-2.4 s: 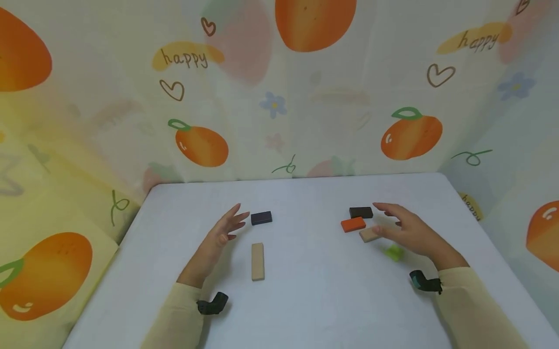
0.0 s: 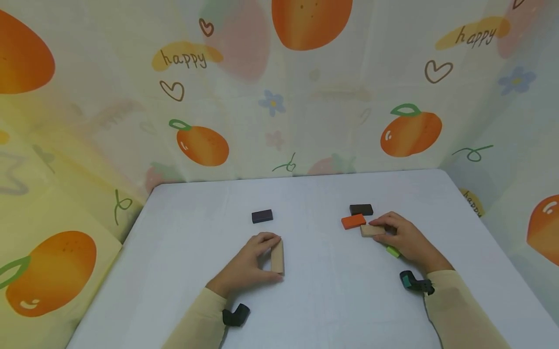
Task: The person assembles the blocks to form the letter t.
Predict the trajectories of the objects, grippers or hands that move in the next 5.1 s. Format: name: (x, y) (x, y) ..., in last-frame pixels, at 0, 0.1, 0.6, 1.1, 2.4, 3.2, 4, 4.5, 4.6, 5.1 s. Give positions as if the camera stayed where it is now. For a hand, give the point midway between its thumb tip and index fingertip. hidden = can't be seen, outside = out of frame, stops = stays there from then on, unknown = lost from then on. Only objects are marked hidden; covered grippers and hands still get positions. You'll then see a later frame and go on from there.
long light wooden block: (277, 257) (280, 259) (297, 264) (314, 263) stops
short light wooden block: (372, 231) (372, 231) (373, 229) (373, 229) (349, 224) (322, 233) stops
left hand: (277, 256) (281, 257) (296, 262) (313, 262) (312, 267) (312, 266) unknown
right hand: (365, 230) (365, 230) (365, 228) (366, 226) (343, 224) (316, 232) stops

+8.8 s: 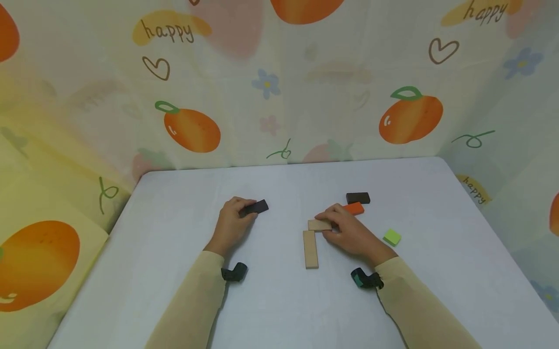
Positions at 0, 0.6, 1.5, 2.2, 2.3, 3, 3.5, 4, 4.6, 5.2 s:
dark purple block: (258, 207) (267, 211) (295, 225) stops
left hand: (251, 207) (261, 211) (288, 225) (290, 226) (293, 229) (311, 245) stops
right hand: (314, 225) (314, 225) (313, 225) (313, 225) (313, 225) (319, 215) (344, 190) (363, 180) (357, 196) (359, 199)

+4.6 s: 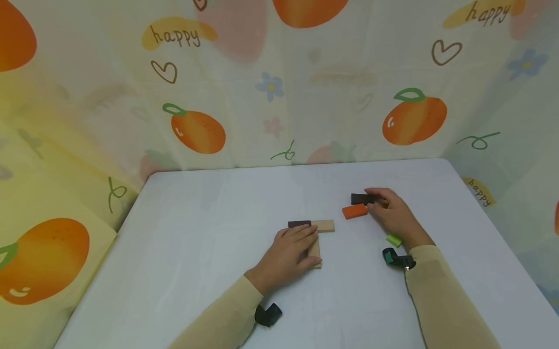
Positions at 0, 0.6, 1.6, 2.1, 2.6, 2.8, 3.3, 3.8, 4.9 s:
dark brown block: (362, 199) (363, 200) (375, 199) (375, 198) (366, 196) (359, 196) (335, 203) (318, 206) (309, 210)
right hand: (360, 197) (362, 200) (367, 200) (369, 198) (359, 195) (353, 196) (330, 204) (312, 206) (303, 207)

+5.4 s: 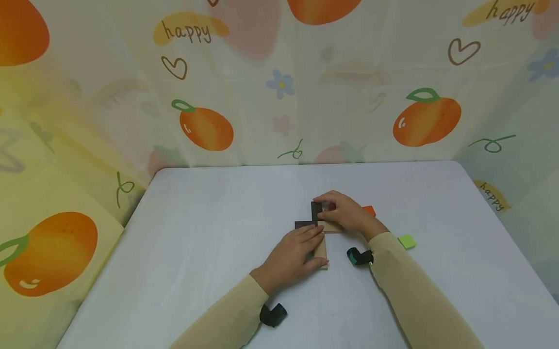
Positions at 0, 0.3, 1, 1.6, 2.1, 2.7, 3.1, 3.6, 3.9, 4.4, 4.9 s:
small lime green square block: (407, 241) (407, 241) (407, 241) (407, 241) (407, 241) (407, 241) (407, 241) (407, 239) (404, 239) (390, 245) (373, 254)
right hand: (311, 208) (311, 208) (314, 194) (340, 178) (372, 193) (398, 213) (397, 230) (398, 236) (397, 237) (382, 242) (366, 252)

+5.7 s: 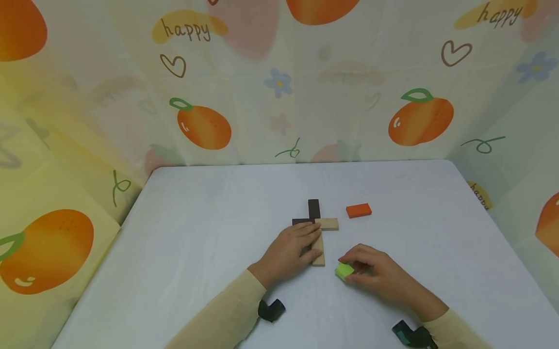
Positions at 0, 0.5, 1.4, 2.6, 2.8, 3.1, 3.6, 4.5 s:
small lime green square block: (344, 270) (335, 279) (327, 277) stops
right hand: (335, 270) (327, 279) (324, 277) (322, 273) (323, 268) (326, 257) (347, 219) (363, 184)

